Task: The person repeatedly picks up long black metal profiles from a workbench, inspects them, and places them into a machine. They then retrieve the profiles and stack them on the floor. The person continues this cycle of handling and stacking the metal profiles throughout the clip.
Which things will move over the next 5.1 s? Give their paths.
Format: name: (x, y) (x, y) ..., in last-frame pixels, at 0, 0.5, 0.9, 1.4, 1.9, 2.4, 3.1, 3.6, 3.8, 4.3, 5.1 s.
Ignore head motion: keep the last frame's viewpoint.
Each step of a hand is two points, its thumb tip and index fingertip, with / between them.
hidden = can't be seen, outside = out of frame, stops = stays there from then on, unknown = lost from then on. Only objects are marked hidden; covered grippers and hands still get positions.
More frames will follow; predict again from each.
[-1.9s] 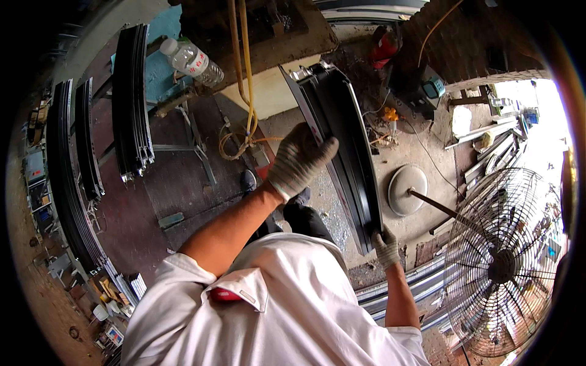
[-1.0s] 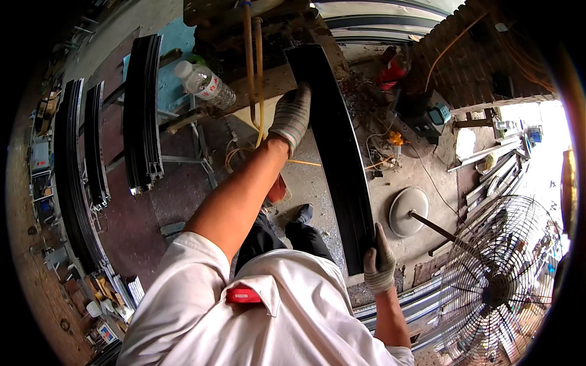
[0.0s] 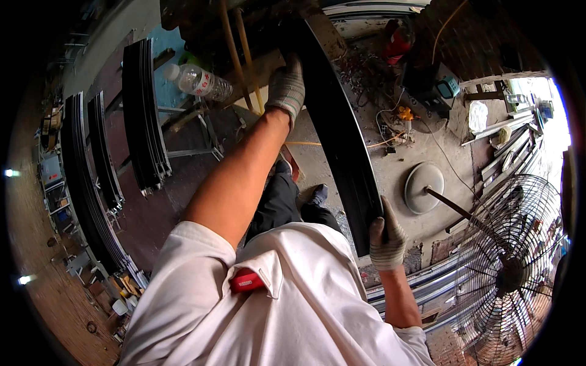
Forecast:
black metal profile: (339, 133) (337, 129) (336, 127) (340, 129) (326, 113) (372, 188) (362, 210) (373, 198) (378, 188) (341, 160) (323, 150)
left hand: (292, 51)/(297, 75) (296, 56)/(301, 78) (298, 58)/(300, 75) (297, 58)/(299, 74) (298, 67)/(296, 70) (348, 146)/(341, 144) (357, 211)/(379, 200) (366, 199)/(369, 192) (363, 195)/(365, 177) (343, 167)/(341, 165) (302, 82)/(296, 84)
right hand: (380, 218)/(386, 198) (380, 220)/(386, 202) (379, 220)/(386, 204) (378, 216)/(383, 201) (354, 189)/(353, 186) (388, 248)/(388, 247) (376, 240)/(380, 227) (378, 252)/(406, 232) (384, 264)/(423, 259) (376, 224)/(397, 207) (363, 227)/(365, 210)

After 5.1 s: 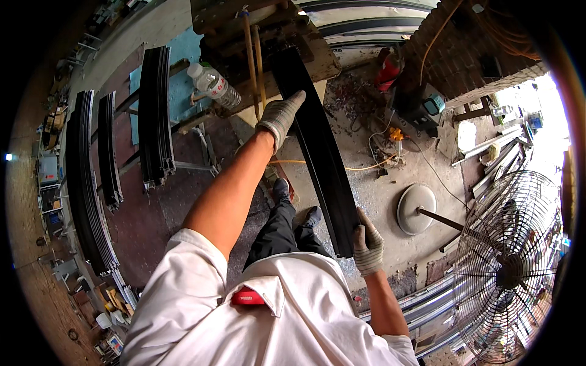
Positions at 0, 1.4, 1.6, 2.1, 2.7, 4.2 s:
black metal profile: (320, 154) (318, 142) (319, 140) (319, 142) (319, 143) (258, 216)
left hand: (304, 93)/(298, 98) (310, 83)/(294, 95) (309, 80)/(297, 94) (309, 81)/(298, 100) (308, 85)/(298, 96) (247, 234)/(233, 204)
right hand: (359, 228)/(360, 213) (362, 222)/(361, 210) (361, 222)/(360, 211) (362, 223)/(361, 212) (357, 215)/(355, 206) (341, 235)/(363, 217)

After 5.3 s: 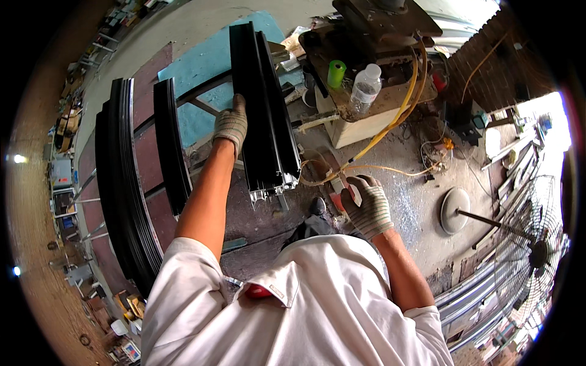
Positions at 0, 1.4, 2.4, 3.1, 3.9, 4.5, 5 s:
black metal profile: (254, 110) (256, 129) (249, 117) (247, 115) (240, 107) (236, 104) (248, 113)
thick bundle of black metal profiles: (277, 110) (280, 132) (274, 125) (270, 127) (263, 125) (258, 124) (270, 132)
left hand: (239, 91)/(236, 117) (257, 69)/(265, 81) (261, 64)/(267, 76) (265, 60)/(274, 72) (260, 57)/(265, 67) (258, 53)/(264, 62) (285, 70)/(300, 75)
right hand: (347, 193)/(350, 179) (325, 220)/(327, 215) (294, 162)/(304, 145) (287, 169)/(293, 153) (280, 173)/(282, 159) stops

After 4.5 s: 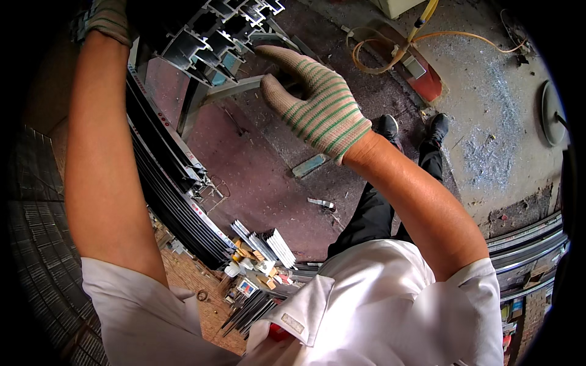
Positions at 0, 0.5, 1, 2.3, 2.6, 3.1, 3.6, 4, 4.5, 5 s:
black metal profile: (167, 29) (163, 31) (159, 22) (140, 26) (168, 34) outside hidden hidden hidden hidden
thick bundle of black metal profiles: (201, 27) (199, 27) (196, 20) (180, 24) (201, 19) outside outside outside outside outside
right hand: (267, 84)/(264, 56) (268, 86)/(264, 54) (274, 88)/(266, 55) (277, 87)/(267, 53) (296, 65)/(296, 44) outside outside outside outside outside

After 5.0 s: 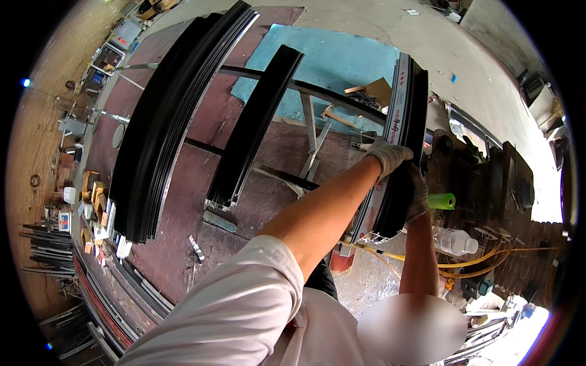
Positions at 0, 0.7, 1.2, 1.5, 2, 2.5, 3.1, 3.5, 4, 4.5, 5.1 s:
thick bundle of black metal profiles: (399, 151) (348, 146) (280, 131) (277, 136) (284, 133) (290, 131) (271, 130) (266, 128) (270, 131) (263, 151) (133, 256)
narrow bundle of black metal profiles: (254, 126) (254, 126) (254, 126) (251, 117) (253, 129) (263, 123) (258, 124) (251, 127) (245, 135) (223, 148) (119, 265)
left hand: (411, 154)/(389, 143) (355, 152)/(349, 149) (280, 138)/(259, 122) (253, 131)/(239, 127) (254, 136)/(240, 139) (266, 123)/(260, 128) (257, 120)/(259, 127) (251, 128)/(245, 132) (246, 142)/(235, 142) (226, 166)/(223, 158) (128, 278)/(127, 262)
right hand: (410, 165)/(404, 155) (351, 171)/(355, 151) (286, 153)/(306, 134) (286, 153)/(305, 135) (294, 146)/(310, 135) (304, 136)/(293, 138) (290, 130)/(282, 131) (283, 125)/(282, 121) (286, 138)/(283, 126) (278, 154)/(274, 138) (136, 250)/(134, 236)

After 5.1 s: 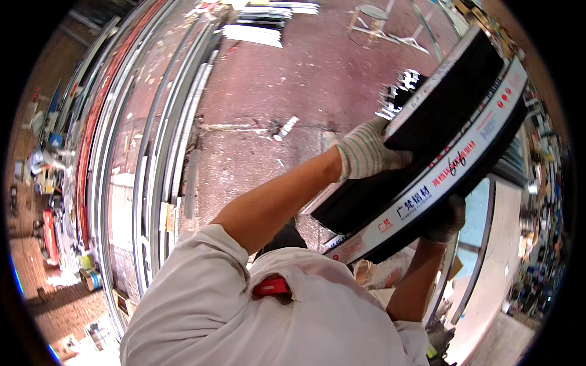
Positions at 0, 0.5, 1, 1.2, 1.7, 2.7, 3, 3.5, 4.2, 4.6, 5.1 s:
thick bundle of black metal profiles: (444, 183) (223, 57) (245, 23) (244, 8) (229, 3) (236, 33) (242, 40) (238, 37) stops
narrow bundle of black metal profiles: (417, 137) (221, 84) (228, 47) (231, 30) (229, 22) (237, 45) (241, 50) (236, 51) stops
left hand: (408, 159)/(397, 133) (235, 93)/(222, 99) (233, 54)/(234, 64) (240, 38)/(243, 46) (241, 29)/(241, 40) (247, 52)/(247, 56) (253, 57)/(251, 65) (258, 59)/(258, 67) (250, 56)/(253, 61) (232, 50)/(237, 56) (148, 105)/(153, 105)
right hand: (455, 195)/(448, 170) (280, 80)/(272, 76) (260, 42)/(261, 42) (264, 29)/(263, 32) (258, 20)/(257, 24) (249, 42)/(249, 42) (256, 49)/(255, 48) (263, 47)/(265, 44) (259, 40)/(262, 43) (245, 31)/(245, 33) (171, 60)/(171, 64)

